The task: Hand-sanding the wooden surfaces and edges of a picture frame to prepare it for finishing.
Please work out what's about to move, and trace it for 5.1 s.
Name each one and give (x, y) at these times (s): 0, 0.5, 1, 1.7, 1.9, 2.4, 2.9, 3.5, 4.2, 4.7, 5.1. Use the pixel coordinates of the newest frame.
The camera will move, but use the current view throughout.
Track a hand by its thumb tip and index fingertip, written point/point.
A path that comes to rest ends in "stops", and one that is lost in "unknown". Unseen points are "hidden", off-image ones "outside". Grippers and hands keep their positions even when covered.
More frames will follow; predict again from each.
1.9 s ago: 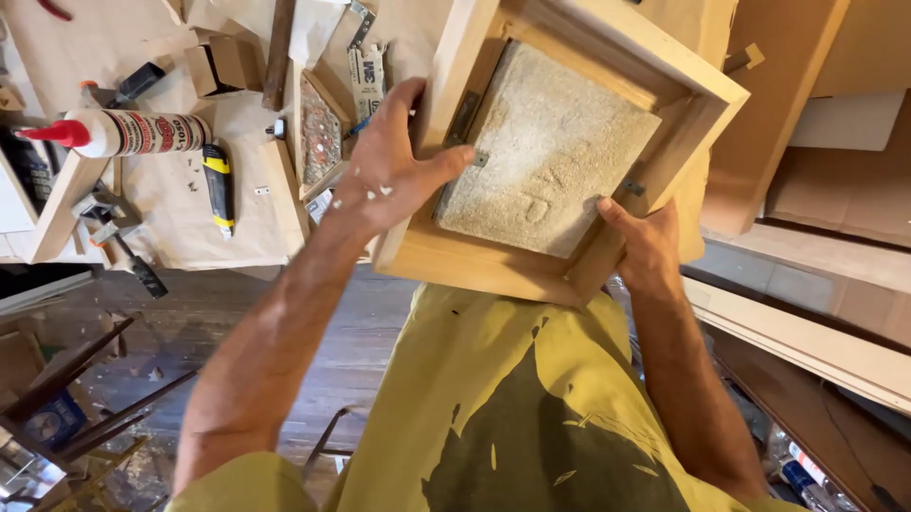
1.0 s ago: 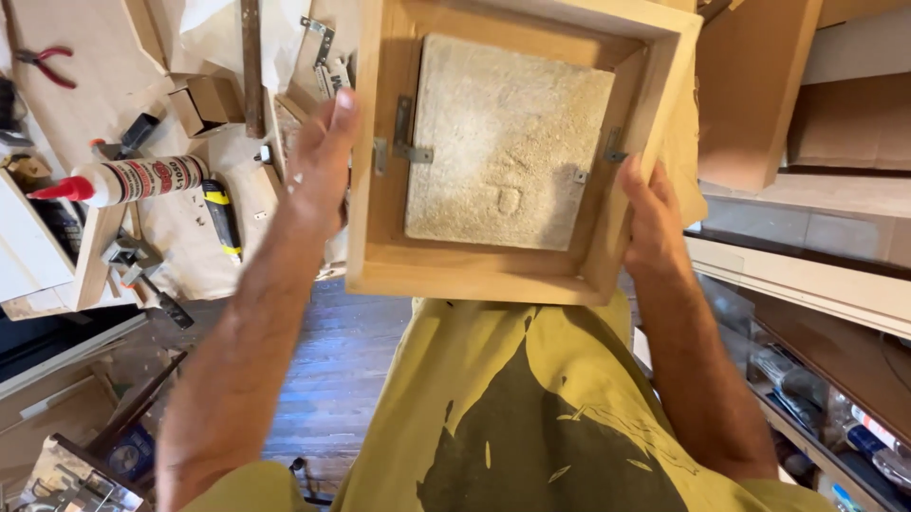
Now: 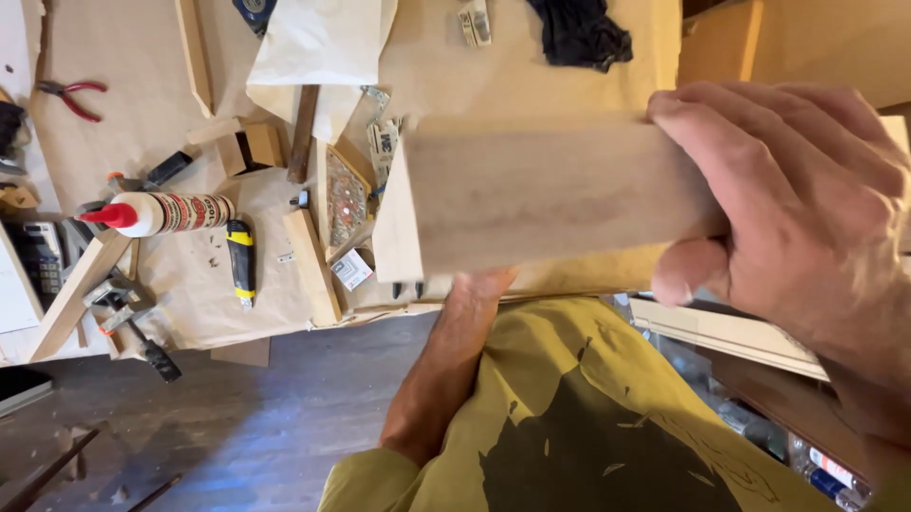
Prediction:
wooden picture frame with gray flower tile: (569, 192) (591, 206) (576, 173) (557, 200) (553, 187) (557, 187) (553, 181) (551, 182) (556, 182) (550, 184) (549, 185)
left hand: (410, 173)/(440, 179) (422, 127)/(456, 137) (429, 144)/(465, 149) (444, 183)/(434, 163) (440, 179)/(433, 158) (460, 178)/(445, 151) (472, 169)/(443, 142) (463, 196)/(441, 169) (468, 256)/(448, 231) (475, 251)/(448, 230) (472, 253)/(454, 242)
right hand: (669, 300)/(671, 102) (813, 434)/(742, 255) (869, 200)/(862, 174) (666, 173)/(668, 144) (648, 164)/(658, 127) (636, 173)/(652, 130) (628, 142)/(655, 105) (641, 163)/(656, 132) (644, 223)/(662, 181) (635, 235)/(654, 206) (631, 242)/(653, 225)

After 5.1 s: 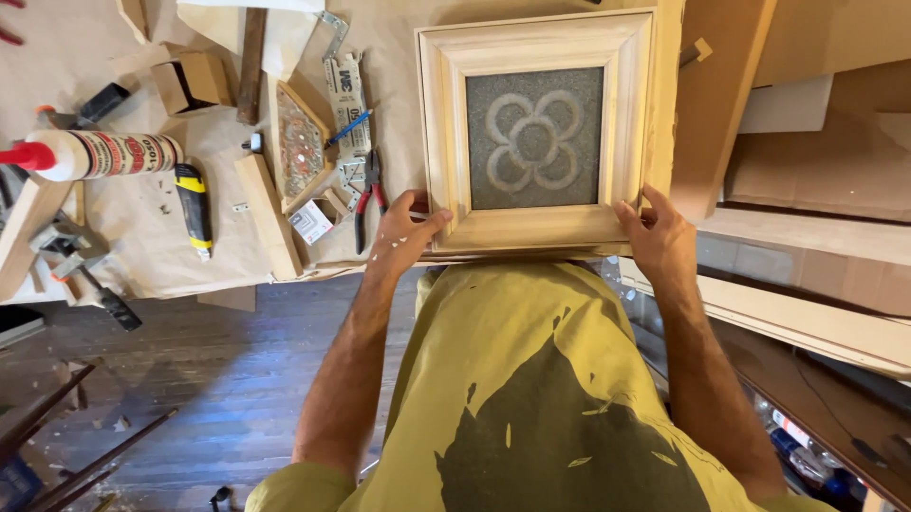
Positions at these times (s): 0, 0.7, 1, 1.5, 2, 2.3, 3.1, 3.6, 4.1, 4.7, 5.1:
left hand: (447, 212)/(430, 199) (449, 213)/(433, 204) (451, 211)/(432, 202) (458, 232)/(426, 203) (439, 248)/(427, 206) (435, 251)/(425, 207) (441, 243)/(426, 199) (446, 241)/(426, 195) (446, 242)/(426, 197) (441, 244)/(426, 200) (416, 228)/(421, 215)
right hand: (617, 206)/(644, 188) (619, 211)/(648, 189) (617, 209)/(648, 189) (604, 247)/(644, 191) (600, 246)/(632, 214) (603, 243)/(633, 208) (592, 234)/(631, 191) (592, 232)/(630, 194) (598, 234)/(629, 191) (601, 234)/(629, 196) (600, 236)/(631, 201)

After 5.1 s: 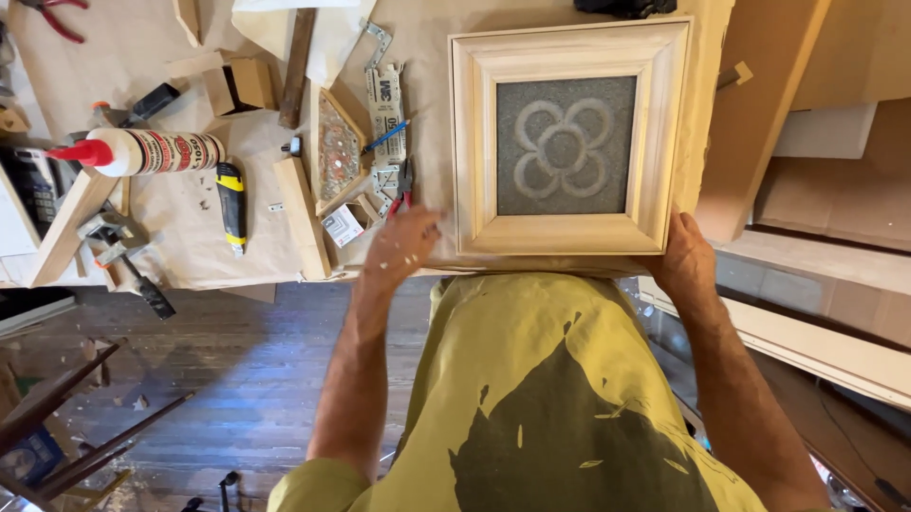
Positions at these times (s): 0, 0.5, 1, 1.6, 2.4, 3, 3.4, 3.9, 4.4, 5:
wooden picture frame with gray flower tile: (564, 148) (558, 151) (559, 139) (556, 152) (554, 144) (553, 148) (552, 149) (544, 152) (542, 156) (555, 148)
small folded piece of sandpaper: hidden outside (644, 126) (658, 117) (643, 180) (640, 204) (657, 134) (660, 114) (669, 57) (666, 123)
left hand: (442, 235)/(448, 222) outside (597, 143)/(607, 121) (476, 188)/(441, 150) (473, 173)/(448, 139) (473, 172)/(451, 140) (473, 173)/(452, 140) (474, 173)/(452, 140) (469, 181)/(450, 148) (475, 174)/(455, 141)
right hand: (625, 253)/(660, 221) (632, 245)/(655, 210) (690, 184)/(708, 146) (654, 106)/(669, 115) (648, 160)/(658, 175) (656, 179)/(665, 195) (662, 110)/(675, 132) (667, 97)/(676, 115) (680, 30)/(688, 61) (667, 102)/(684, 117)

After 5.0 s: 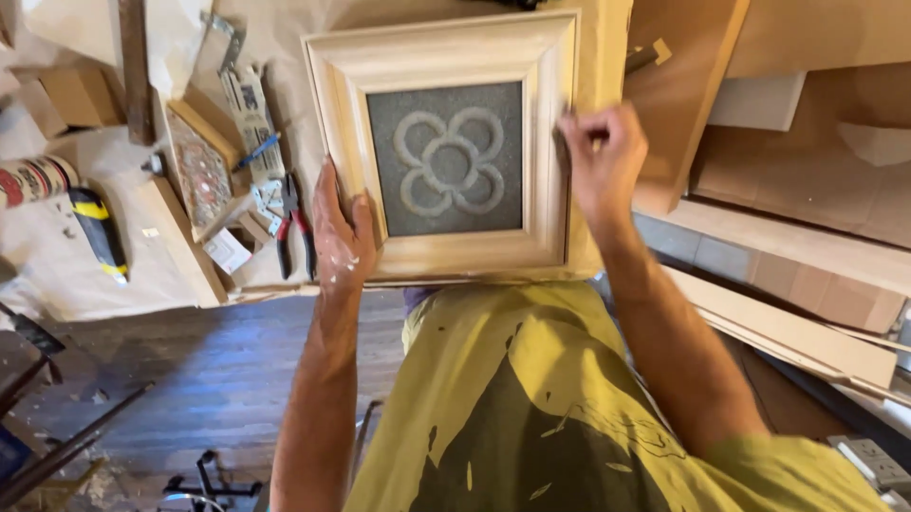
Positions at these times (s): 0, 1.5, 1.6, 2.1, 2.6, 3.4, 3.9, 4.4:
small folded piece of sandpaper: (562, 135) (514, 181) (515, 208) (516, 174) (521, 207) (532, 157) (539, 121) (509, 294)
left hand: (359, 200)/(327, 167) (355, 195)/(323, 159) (357, 195)/(324, 160) (356, 194)/(323, 160) (356, 194)/(324, 158) (353, 193)/(320, 160) (352, 193)/(321, 160) (383, 66)/(354, 17)
right hand: (563, 111)/(581, 129) (533, 157)/(537, 176) (529, 186)/(525, 183) (532, 144)/(526, 148) (537, 192)/(537, 205) unknown

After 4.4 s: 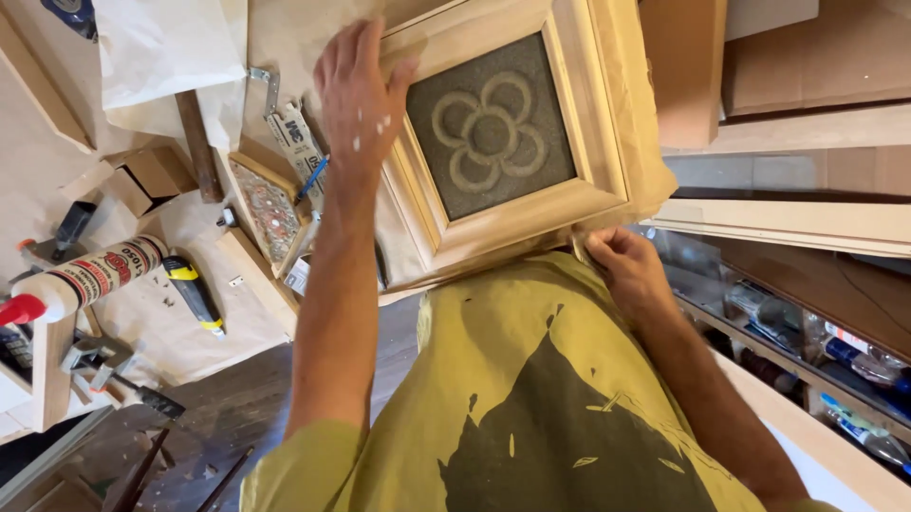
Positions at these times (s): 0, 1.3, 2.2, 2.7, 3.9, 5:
wooden picture frame with gray flower tile: (488, 132) (459, 116) (460, 117) (461, 116) (465, 121) (455, 120)
small folded piece of sandpaper: (581, 249) (544, 84) (563, 110) (549, 84) (563, 66) (569, 76)
left hand: (411, 65)/(376, 27) (393, 137)/(326, 115) (393, 136)/(329, 112) (393, 136)/(328, 112) (396, 136)/(333, 115) (387, 134)/(328, 109)
right hand: (592, 240)/(595, 247) (555, 77)/(562, 93) (567, 90)/(574, 87) (564, 59)/(566, 68) (597, 106)/(593, 118) (562, 53)/(578, 69)

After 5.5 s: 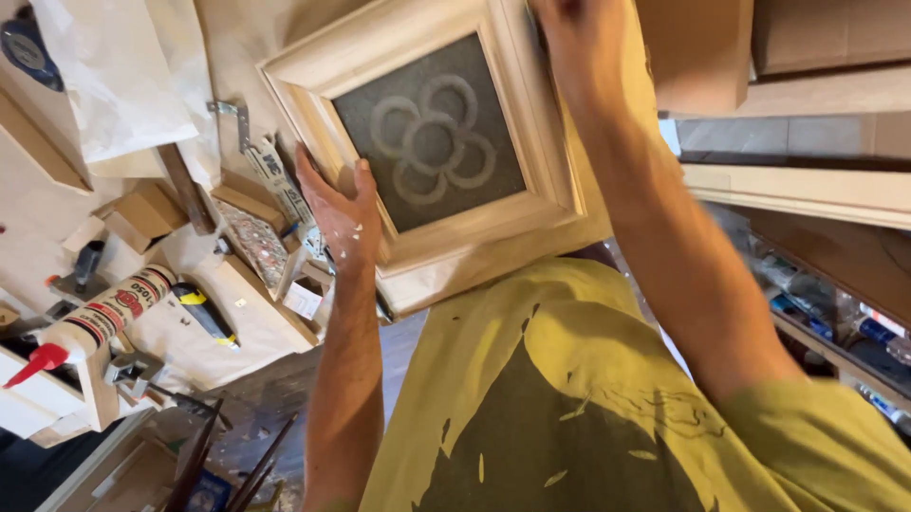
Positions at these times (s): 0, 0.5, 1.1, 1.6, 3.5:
small folded piece of sandpaper: (535, 24) (547, 146) (559, 263) (559, 92) hidden
left hand: (360, 166)/(298, 146) (359, 165)/(297, 146) (359, 48)/(322, 27) (358, 197)/(335, 198) (354, 164)/(312, 146)
right hand: (545, 27)/(563, 49) (541, 18)/(568, 60) (564, 247)/(577, 265) (563, 67)/(584, 94) unknown

